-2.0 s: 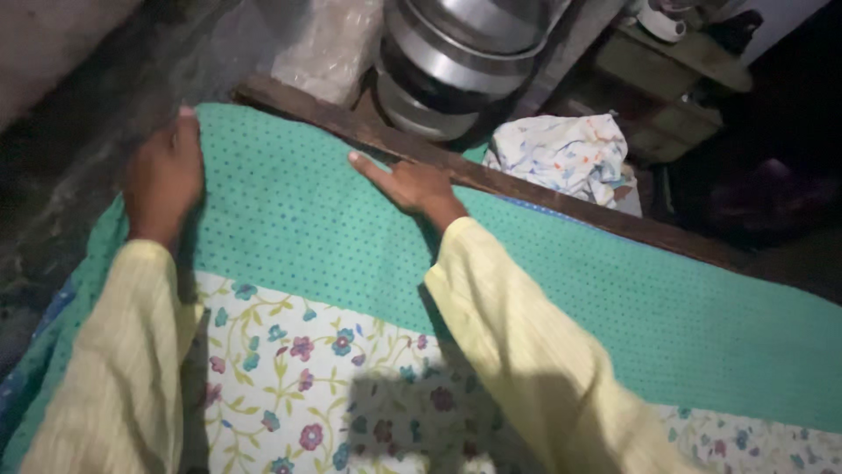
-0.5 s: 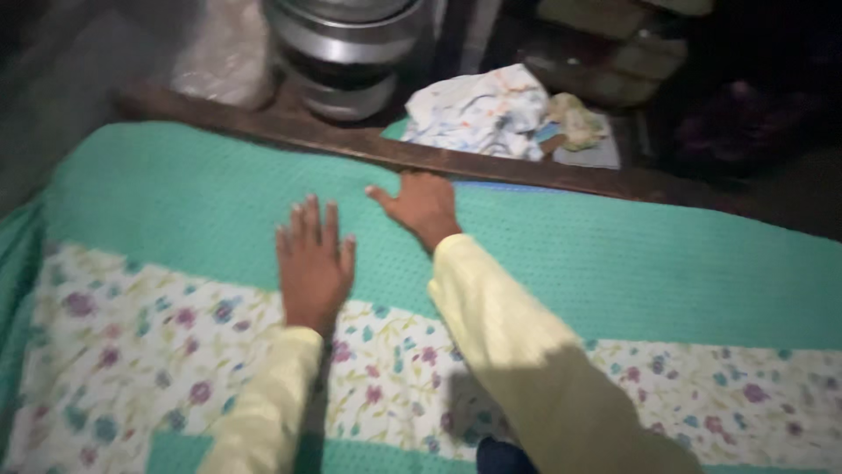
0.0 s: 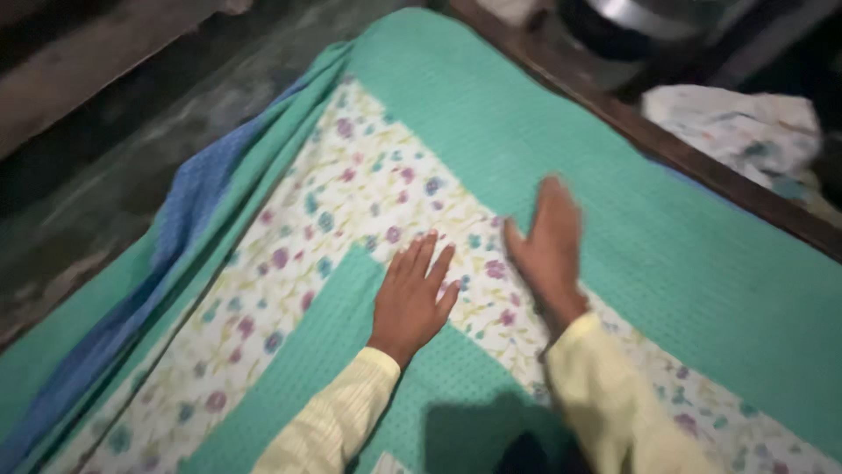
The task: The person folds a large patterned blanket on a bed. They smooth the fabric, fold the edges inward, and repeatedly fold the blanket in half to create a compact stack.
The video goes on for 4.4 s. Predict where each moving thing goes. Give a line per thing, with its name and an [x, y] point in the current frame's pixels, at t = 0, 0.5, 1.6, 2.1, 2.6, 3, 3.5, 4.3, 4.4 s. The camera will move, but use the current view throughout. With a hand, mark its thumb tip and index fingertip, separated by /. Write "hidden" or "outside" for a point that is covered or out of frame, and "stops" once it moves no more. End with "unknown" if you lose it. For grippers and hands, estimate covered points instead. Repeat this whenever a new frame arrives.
green dotted bedsheet with floral bands: [447, 276] [423, 289] [351, 288] [340, 284] [348, 278] [349, 274] [364, 272] [373, 267] [379, 267]
left hand: [453, 284]/[446, 249] [145, 273]/[123, 252] [116, 255]/[101, 236] [101, 244]/[81, 233] [67, 252]/[51, 241] [78, 240]/[69, 228] [107, 256]/[102, 251] [171, 256]/[173, 292] [170, 261]/[174, 293]
right hand: [506, 222]/[548, 182] [346, 306]/[354, 265] [196, 312]/[191, 264] [186, 296]/[193, 243] [159, 288]/[206, 249] [156, 292]/[208, 258] [156, 315]/[193, 275] [155, 306]/[188, 274] [159, 244]/[179, 220]

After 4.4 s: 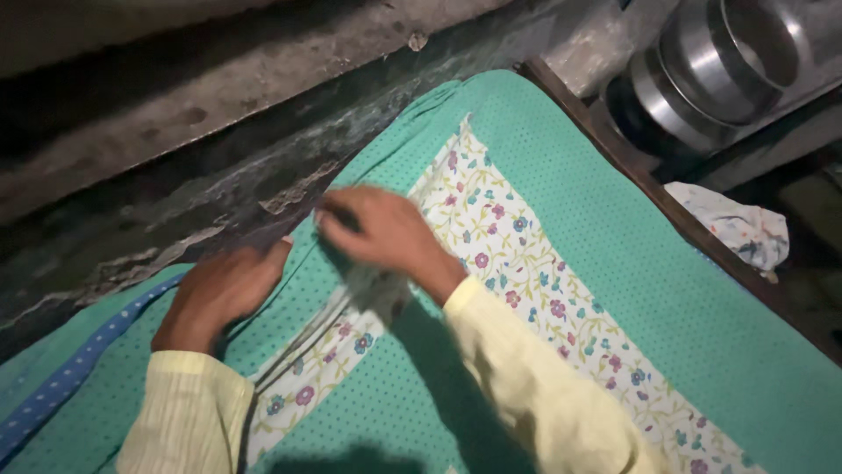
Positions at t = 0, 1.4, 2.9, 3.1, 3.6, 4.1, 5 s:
green dotted bedsheet with floral bands: [487, 283] [423, 327] [425, 327] [427, 329] [441, 330] [477, 287] [452, 311]
left hand: [285, 242]/[260, 273] [313, 263]/[297, 280] [346, 283]/[312, 311] [339, 281]/[309, 302] [280, 250]/[278, 268] [295, 279]/[272, 238] [257, 274]/[220, 238]
right hand: [317, 225]/[324, 206] [331, 205]/[338, 181] [370, 155]/[375, 155] [367, 176]/[377, 172] [290, 232]/[326, 232] [270, 229]/[296, 219] [275, 279]/[279, 234]

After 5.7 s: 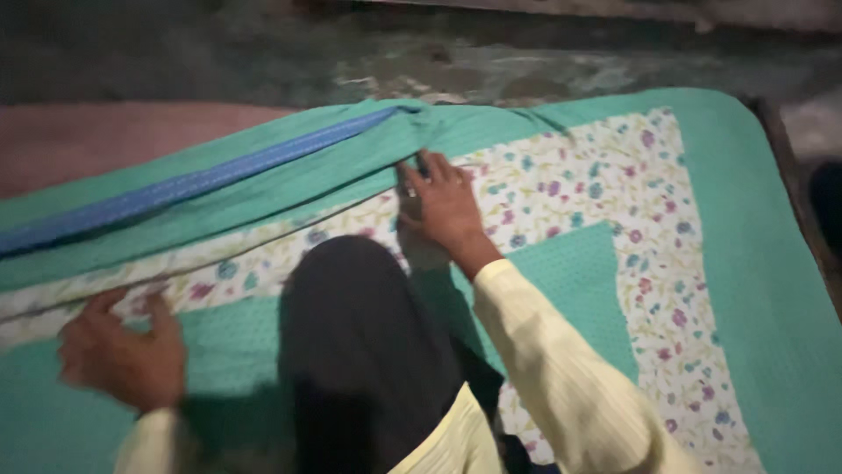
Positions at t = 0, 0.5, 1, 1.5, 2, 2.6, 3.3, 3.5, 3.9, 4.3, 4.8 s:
green dotted bedsheet with floral bands: [447, 283] [281, 323] [304, 330] [371, 306] [416, 311] [459, 270] [436, 237] [429, 235] [435, 233] [432, 234] [447, 239]
left hand: [147, 318]/[126, 316] [162, 285]/[135, 286] [172, 280]/[138, 288] [246, 241]/[237, 244] [246, 189]/[216, 165] [290, 124]/[257, 107] [270, 100]/[247, 80] [265, 102]/[258, 85] [273, 93]/[263, 80] [263, 77]/[254, 63] [233, 95]/[213, 88]
right hand: [402, 219]/[402, 161] [371, 213]/[353, 185] [358, 242]/[360, 192] [369, 269]/[362, 220] [360, 272]/[358, 219] [331, 252]/[324, 207] [287, 181]/[314, 139] [284, 166]/[326, 145] [273, 161]/[313, 148] [284, 161]/[302, 136] [254, 205]/[305, 182]

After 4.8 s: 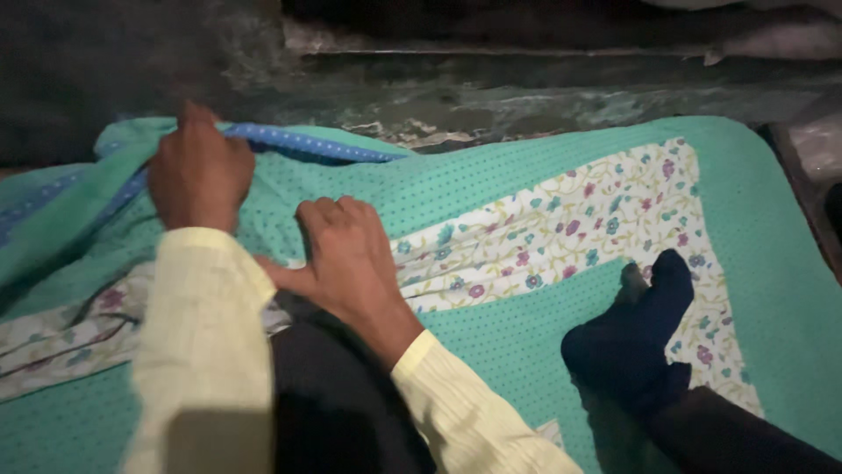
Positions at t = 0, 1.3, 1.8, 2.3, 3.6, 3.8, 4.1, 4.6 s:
green dotted bedsheet with floral bands: [460, 283] [492, 264] [459, 275] [246, 382] [74, 418] [43, 412] [22, 422] [32, 424]
left hand: [232, 140]/[211, 134] [328, 163]/[318, 176] [99, 325]/[85, 310] outside outside outside outside outside
right hand: [255, 263]/[309, 234] [348, 168]/[364, 182] [353, 197]/[356, 161] [122, 430]/[48, 372] outside outside outside [8, 404]/outside

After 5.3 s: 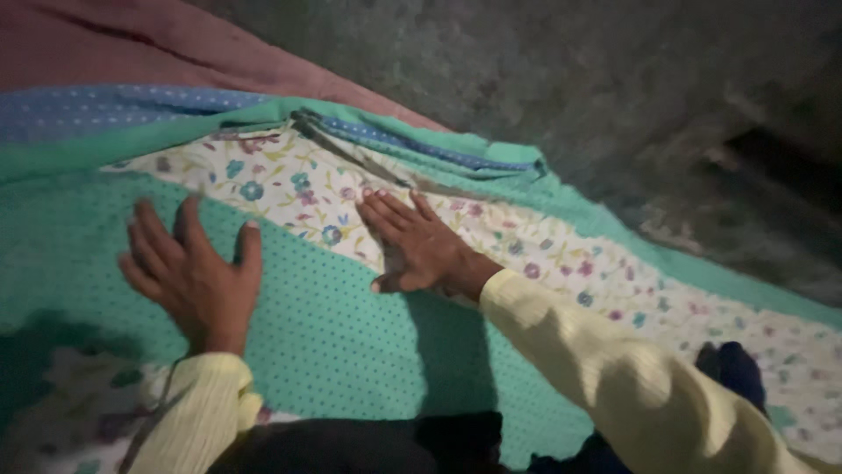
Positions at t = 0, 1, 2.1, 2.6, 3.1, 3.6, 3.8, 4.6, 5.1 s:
green dotted bedsheet with floral bands: [382, 303] [415, 313] [435, 292] [439, 287] [435, 282] [437, 279] [437, 282] [430, 299] [435, 303]
left hand: [251, 226]/[191, 203] [379, 161]/[368, 134] [373, 130]/[374, 110] [399, 117]/[399, 108] [395, 93]/[381, 73] [406, 57]/[386, 29] [398, 40]/outside [495, 149]/[469, 143] [452, 149]/[418, 157]
right hand: [377, 288]/[364, 200] [369, 288]/[359, 201] [371, 206]/[402, 149] [384, 178]/[401, 129] [380, 151]/[395, 122] [393, 160]/[403, 142] [393, 171]/[403, 148] [382, 178]/[384, 155] [391, 194]/[397, 158]

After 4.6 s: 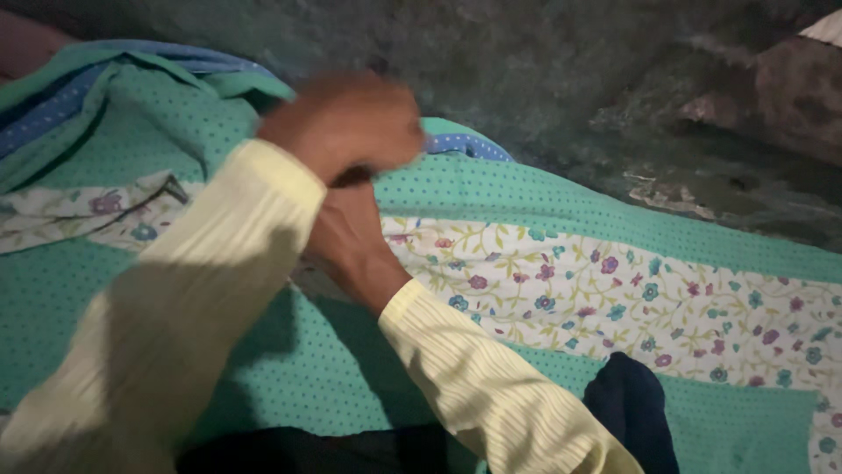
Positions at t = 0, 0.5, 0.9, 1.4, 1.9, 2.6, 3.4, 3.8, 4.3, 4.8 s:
green dotted bedsheet with floral bands: [368, 316] [385, 313] [407, 301] [396, 310] [342, 329] [161, 355] [47, 472] [221, 393] outside outside
left hand: [410, 148]/[386, 140] [388, 138]/[359, 149] [381, 132]/[355, 142] [302, 191]/[275, 158] [317, 241]/[228, 194] [257, 283]/[217, 264] [110, 298]/[70, 287] [20, 265]/[25, 258] outside outside
right hand: [286, 199]/[283, 173] [280, 226]/[284, 181] [352, 207]/[390, 138] [354, 160]/[404, 149] [371, 190]/[407, 136] [265, 264]/[267, 228] [181, 341]/[168, 293] [152, 358]/[133, 298] outside outside

